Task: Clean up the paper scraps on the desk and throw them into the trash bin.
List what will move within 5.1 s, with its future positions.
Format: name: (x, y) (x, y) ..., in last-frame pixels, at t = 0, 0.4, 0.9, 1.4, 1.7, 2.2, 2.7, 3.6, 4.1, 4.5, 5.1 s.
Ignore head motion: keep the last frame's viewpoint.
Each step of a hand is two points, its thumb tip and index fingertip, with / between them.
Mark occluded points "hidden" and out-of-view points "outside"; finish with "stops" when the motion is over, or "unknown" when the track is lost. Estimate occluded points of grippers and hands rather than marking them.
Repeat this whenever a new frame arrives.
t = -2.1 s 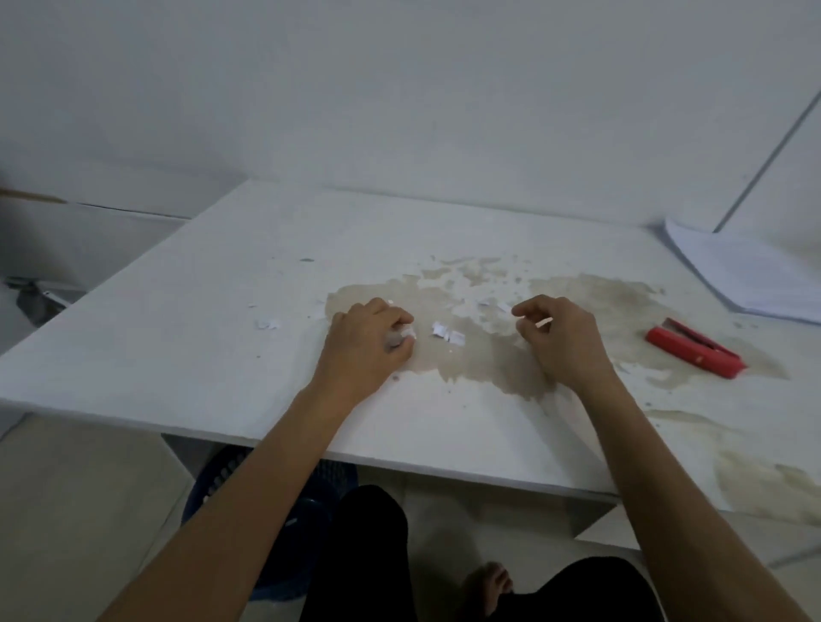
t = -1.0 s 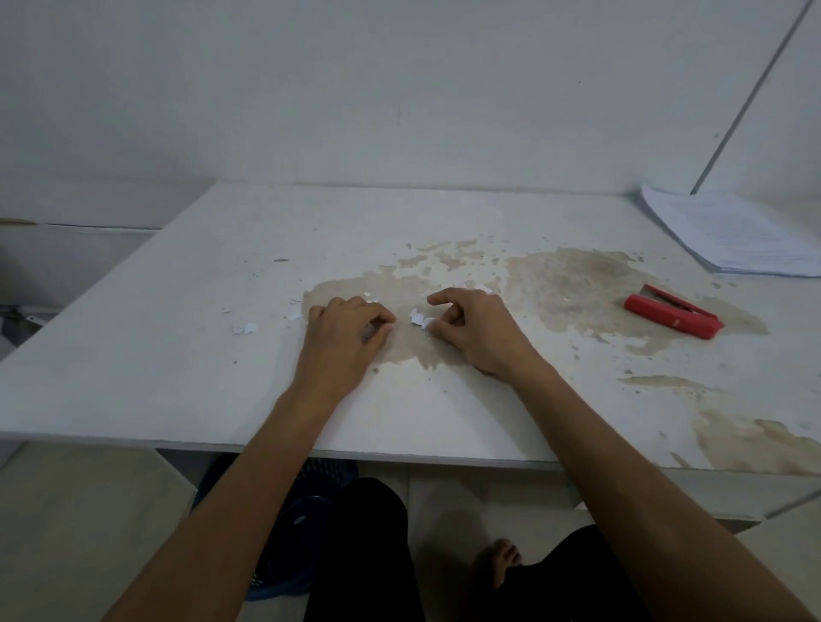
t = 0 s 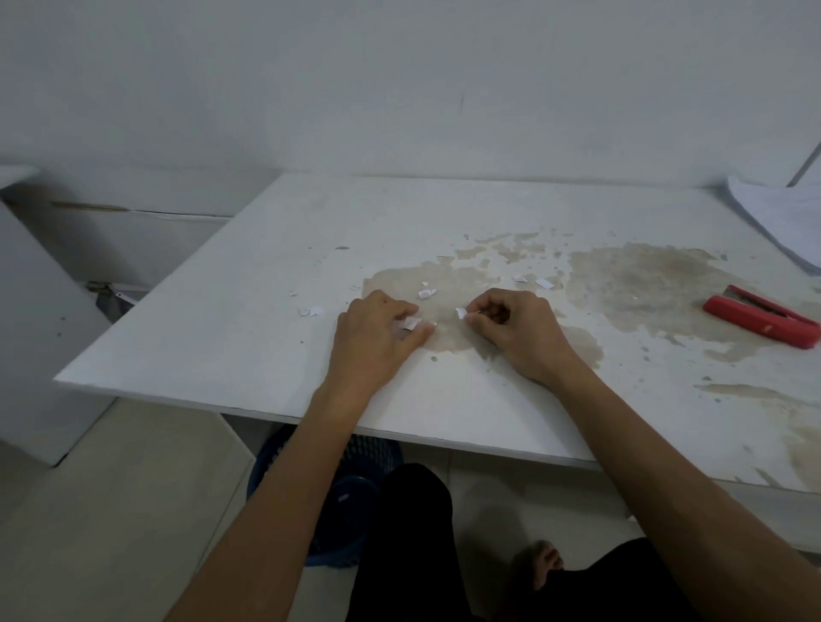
white paper scrap: (410, 323) (410, 323) (410, 323) (386, 345) (400, 323) (208, 434) (249, 461) hidden hidden hidden hidden
white paper scrap: (462, 313) (462, 315) (459, 316) (459, 317) (460, 317) (336, 361) (325, 359) (325, 359) (325, 360) (311, 369) (286, 386)
left hand: (430, 322)/(417, 308) (433, 313)/(427, 321) (402, 310)/(401, 311) (415, 315)/(407, 320) (410, 315)/(402, 319) (283, 393)/(282, 405) (282, 438)/(283, 446) (291, 423)/(291, 429) (310, 448)/(311, 446) (307, 379)/(306, 358) (291, 391)/(278, 351)
right hand: (461, 310)/(469, 319) (462, 313)/(468, 320) (461, 315)/(467, 321) (461, 315)/(467, 321) (460, 315)/(468, 322) (344, 363)/(344, 364) (333, 358)/(334, 360) (335, 360)/(334, 361) (335, 360)/(335, 361) (322, 369)/(321, 370) (291, 374)/(287, 383)

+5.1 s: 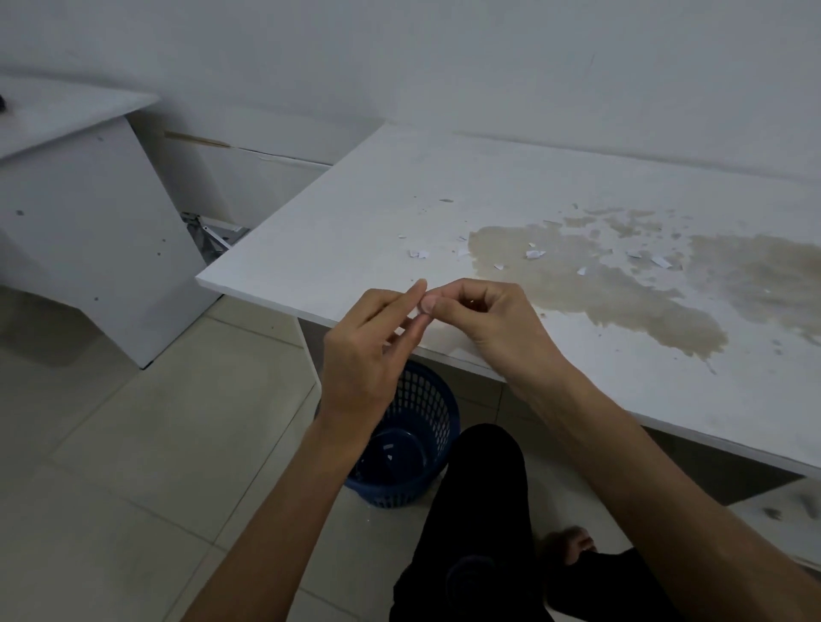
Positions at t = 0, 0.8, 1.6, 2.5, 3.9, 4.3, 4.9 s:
white paper scrap: (421, 308) (408, 339) (404, 374) (377, 382) hidden hidden hidden
left hand: (426, 313)/(417, 275) (414, 332)/(417, 330) (406, 371)/(408, 368) (370, 379)/(376, 373) (442, 383)/(445, 379) (382, 382)/(384, 382) (390, 349)/(389, 367)
right hand: (427, 298)/(420, 306) (426, 335)/(442, 324) (493, 354)/(470, 343) (485, 356)/(482, 355) (479, 353)/(477, 354) (505, 316)/(499, 314) (535, 308)/(521, 307)

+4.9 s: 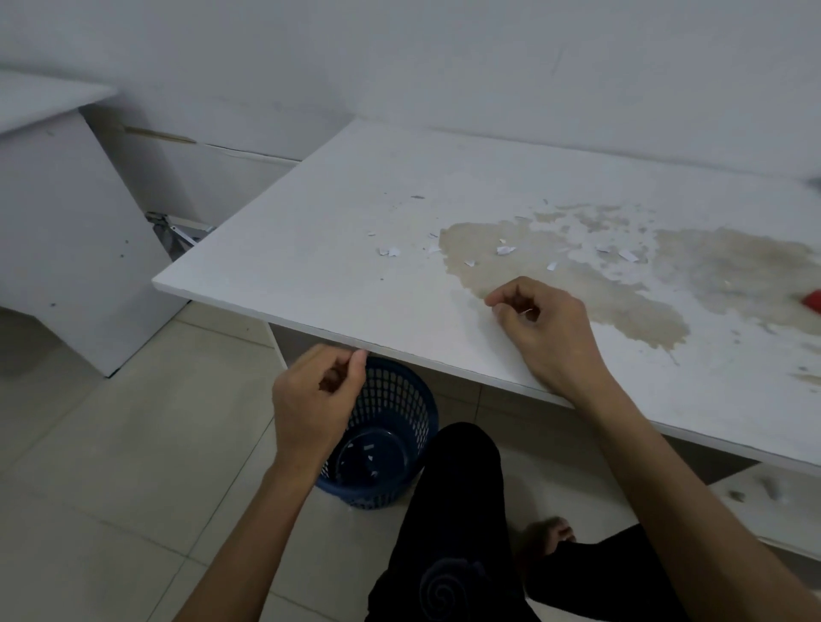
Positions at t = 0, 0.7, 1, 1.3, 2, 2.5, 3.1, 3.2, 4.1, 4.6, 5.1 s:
white paper scrap: (504, 250) (504, 250) (504, 250) (504, 250) (509, 242) (506, 244) (507, 242) (504, 246) (424, 295) (393, 317) (369, 312)
left hand: (358, 351)/(357, 369) (469, 253)/(463, 245) (472, 256)/(467, 251) (471, 258)/(467, 263) (451, 237)/(458, 233) (428, 245)/(432, 237) (429, 251)/(428, 258) (425, 266)/(426, 268) (338, 361)/(342, 358) (365, 342)/(356, 318) (374, 318)/(365, 293)
right hand: (503, 305)/(490, 305) (563, 262)/(563, 257) (554, 263)/(553, 264) (526, 246)/(525, 247) (514, 248)/(512, 250) (509, 252)/(507, 255) (510, 251)/(507, 253) (509, 251)/(505, 255) (423, 295)/(425, 302) (390, 321)/(394, 324) (374, 302)/(369, 312)

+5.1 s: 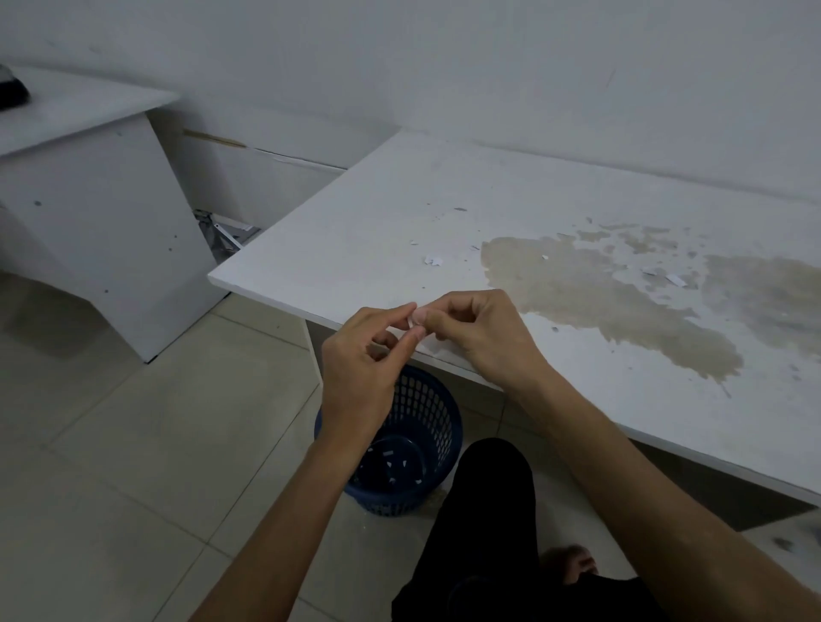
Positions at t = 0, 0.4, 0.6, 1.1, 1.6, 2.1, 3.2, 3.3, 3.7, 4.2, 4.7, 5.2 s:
white paper scrap: (414, 319) (367, 348) (364, 393) hidden hidden hidden hidden hidden hidden hidden hidden hidden
white paper scrap: (437, 262) (437, 262) (437, 262) (437, 262) (438, 255) (438, 248) (403, 276) (402, 274) (378, 299) (348, 333) (350, 396) hidden
left hand: (419, 325)/(411, 301) (367, 348)/(370, 339) (369, 390)/(363, 391) (359, 364)/(358, 371) (368, 270)/(369, 268) (414, 235)/(414, 237) (404, 270)/(410, 265) (401, 267)/(405, 258) (390, 267)/(395, 263) (340, 331)/(345, 324) (350, 393)/(353, 394) (351, 388)/(359, 389)
right hand: (420, 310)/(413, 320) (433, 309)/(419, 305) (445, 284)/(434, 289) (454, 263)/(446, 267) (434, 255)/(428, 258) (442, 248)/(441, 252) (413, 272)/(400, 267) (413, 276)/(398, 266) (450, 259)/(440, 250) (484, 240)/(482, 245) (404, 311)/(395, 302) (405, 308)/(403, 311)

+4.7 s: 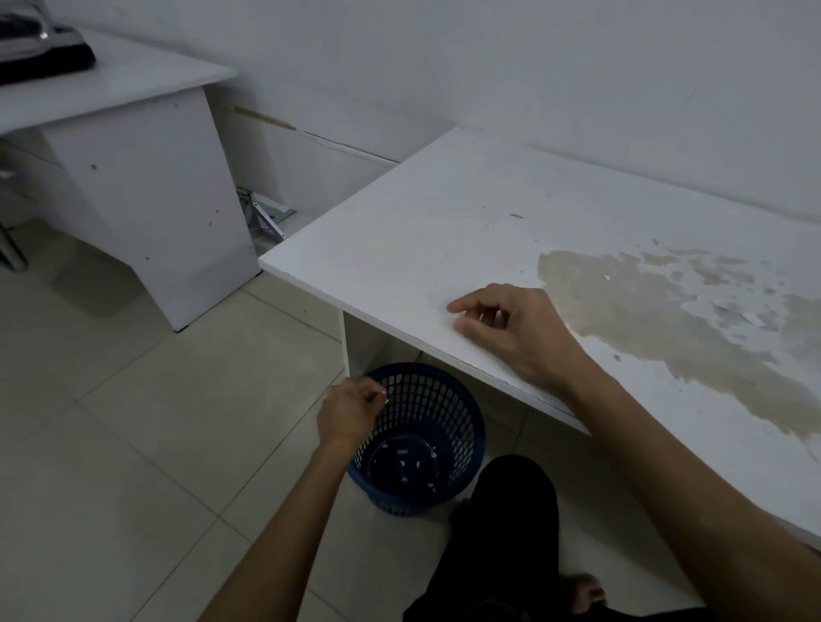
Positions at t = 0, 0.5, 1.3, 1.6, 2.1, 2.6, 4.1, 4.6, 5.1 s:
white paper scrap: hidden hidden (472, 321) (511, 311) (532, 300) (433, 410) hidden hidden hidden
white paper scrap: (753, 318) (753, 318) (753, 318) (753, 318) hidden hidden (604, 335) (644, 337) (629, 342)
left hand: (383, 393)/(386, 394) (383, 387)/(390, 389) (472, 331)/(472, 313) (508, 305)/(509, 294) (528, 300)/(529, 301) (429, 415)/(433, 413) (636, 348)/(638, 324) (675, 339)/(668, 340) (654, 343)/(652, 353)
right hand: (459, 320)/(451, 310) (459, 316)/(457, 319) (479, 318)/(476, 314) (521, 308)/(507, 302) (737, 306)/(753, 294) (741, 303)/(719, 301) (629, 332)/(626, 318) (719, 331)/(710, 330) outside

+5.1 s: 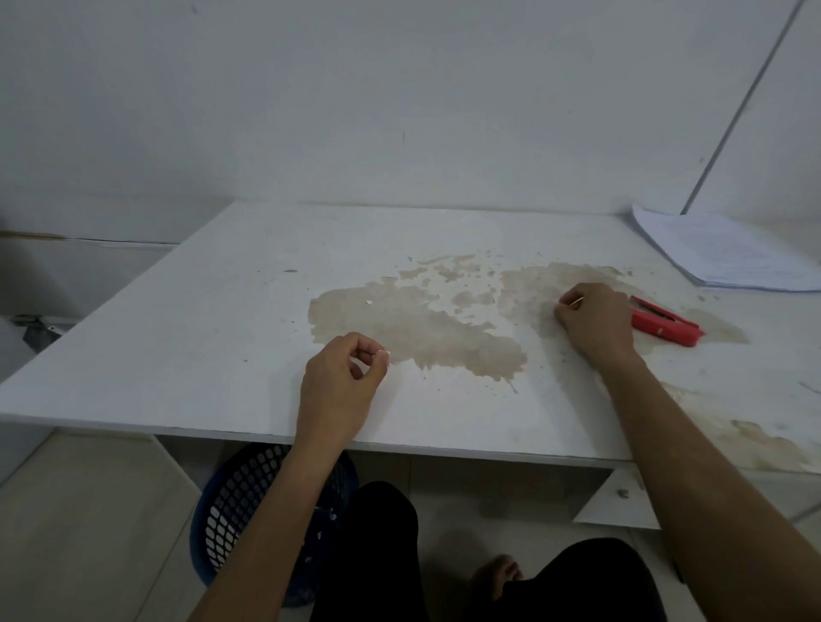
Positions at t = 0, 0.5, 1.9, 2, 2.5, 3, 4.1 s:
white paper scrap: (385, 353) (360, 338) hidden hidden hidden hidden (361, 325)
left hand: (383, 350)/(383, 359) (360, 336)/(360, 345) (333, 319)/(334, 326) (361, 311)/(361, 319) (389, 307)/(387, 315) (393, 307)/(391, 314) (356, 330)/(357, 335)
right hand: (564, 305)/(562, 304) (549, 292)/(551, 303) (434, 274)/(431, 279) (474, 283)/(468, 280) (563, 305)/(554, 300) (565, 303)/(555, 305) (466, 296)/(468, 311)

